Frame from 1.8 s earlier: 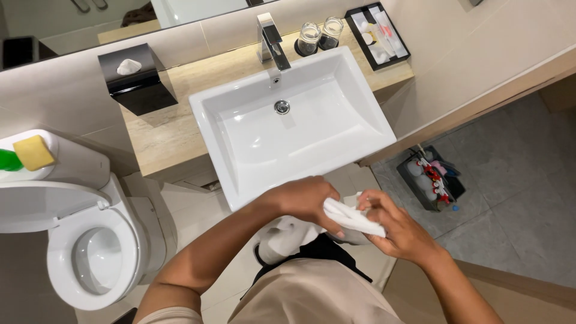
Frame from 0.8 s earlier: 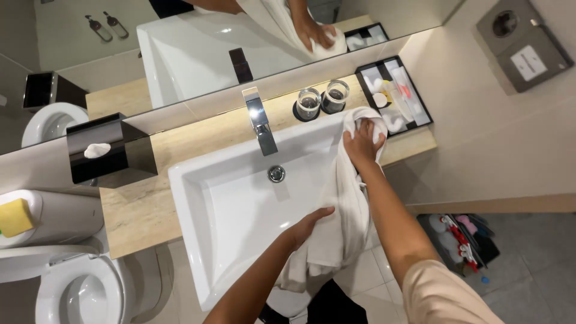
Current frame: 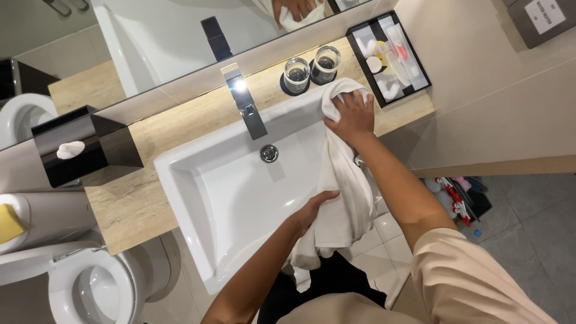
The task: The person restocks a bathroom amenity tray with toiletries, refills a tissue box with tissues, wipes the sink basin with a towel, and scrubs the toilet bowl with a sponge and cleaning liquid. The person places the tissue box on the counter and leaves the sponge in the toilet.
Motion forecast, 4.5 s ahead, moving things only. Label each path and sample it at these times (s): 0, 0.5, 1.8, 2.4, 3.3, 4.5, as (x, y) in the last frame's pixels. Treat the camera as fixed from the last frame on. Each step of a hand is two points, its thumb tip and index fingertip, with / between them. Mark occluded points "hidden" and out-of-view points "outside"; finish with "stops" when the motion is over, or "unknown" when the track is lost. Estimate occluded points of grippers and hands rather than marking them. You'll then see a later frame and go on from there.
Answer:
white towel: (344, 180) (331, 185) (293, 214) (311, 256) (253, 237) (279, 318)
left hand: (336, 192)/(345, 202) (324, 197)/(334, 201) (281, 232)/(294, 230) (281, 309)/(290, 268) (235, 288)/(234, 255) outside/(282, 317)
right hand: (325, 119)/(333, 96) (305, 120)/(317, 95) (273, 163)/(264, 150) (296, 193)/(300, 177) (231, 181)/(226, 158) (242, 285)/(228, 280)

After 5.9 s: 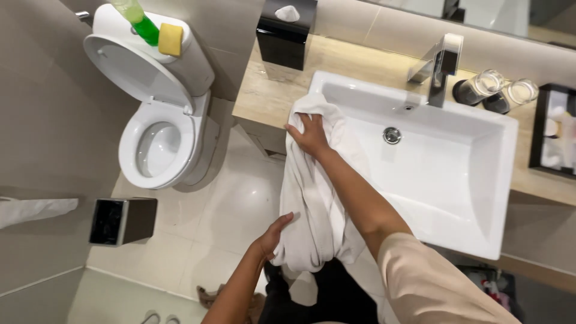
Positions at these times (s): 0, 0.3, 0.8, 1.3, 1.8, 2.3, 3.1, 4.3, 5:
white towel: (312, 193) (332, 231) (369, 188) (423, 208) (322, 274) (195, 209) (271, 185) stops
bottle of green cleaning liquid: (137, 18) (137, 18) (137, 18) (137, 18) (137, 18) (137, 18) (137, 18) (180, 132) (163, 189)
yellow and blue sponge: (170, 40) (170, 40) (170, 40) (170, 40) (170, 40) (170, 40) (170, 40) (181, 28) (119, 152)
left hand: (292, 216)/(305, 219) (336, 247)/(339, 252) (361, 189)/(370, 201) (417, 211)/(407, 204) (311, 315)/(319, 269) (178, 230)/(176, 205) (104, 40)/(104, 38) (188, 48)/(183, 19) (116, 149)/(121, 140)
right hand: (285, 130)/(296, 109) (313, 211)/(307, 193) (344, 138)/(344, 128) (453, 154)/(469, 150) (326, 211)/(331, 193) (227, 201)/(214, 181) (154, 137)/(172, 103) (161, 134)/(176, 119) (149, 188)/(167, 179)

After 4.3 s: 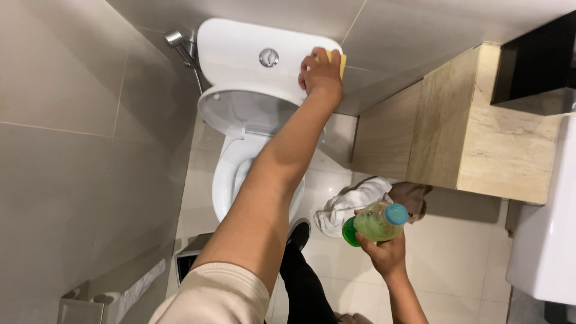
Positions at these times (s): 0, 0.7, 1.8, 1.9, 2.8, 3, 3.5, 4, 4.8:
bottle of green cleaning liquid: (374, 223) (269, 246) (278, 237) (269, 228) (279, 232) (290, 232) (321, 201) hidden hidden
yellow and blue sponge: (333, 61) (212, 211) (201, 125) (200, 133) (215, 205) (231, 208) (252, 187) (261, 193) (267, 161)
left hand: (340, 88)/(332, 47) (214, 212)/(213, 196) (189, 109)/(194, 111) (188, 125)/(190, 110) (211, 207)/(219, 191) (227, 209)/(234, 196) (250, 188)/(250, 181) (255, 188)/(262, 188) (224, 182)/(220, 175)
right hand: (358, 233)/(370, 207) (260, 252)/(271, 233) (257, 236)/(275, 215) (250, 228)/(264, 210) (262, 229)/(274, 212) (277, 235)/(292, 211) (309, 202)/(321, 194) (307, 214)/(316, 203) (262, 162)/(264, 168)

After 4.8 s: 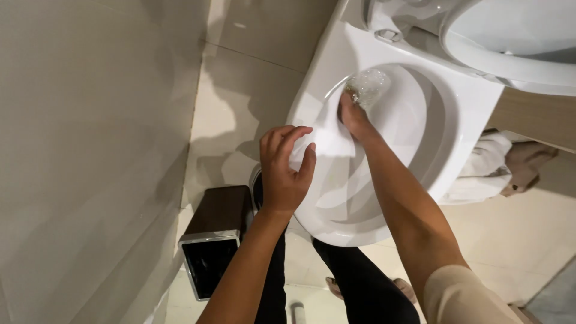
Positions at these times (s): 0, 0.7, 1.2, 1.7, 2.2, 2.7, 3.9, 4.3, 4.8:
yellow and blue sponge: (353, 94) (343, 104) (334, 113) (349, 105) (382, 73) hidden (336, 64) (363, 236) (435, 81)
white toilet seat: (504, 43) (504, 43) (504, 43) (504, 43) (504, 43) (504, 43) (504, 43) outside (369, 150)
left hand: (315, 151)/(311, 135) (327, 144)/(326, 132) (347, 155)/(347, 141) (337, 153)/(339, 143) (316, 177)/(318, 164) (328, 196)/(331, 184) (419, 168)/(424, 146) outside (309, 213)/(254, 175)
right hand: (346, 96)/(340, 105) (333, 138)/(333, 127) (312, 151)/(326, 124) (346, 113)/(340, 118) (409, 60)/(379, 56) (439, 161)/(440, 135) (315, 90)/(342, 79) (364, 243)/(367, 226) (413, 106)/(434, 58)

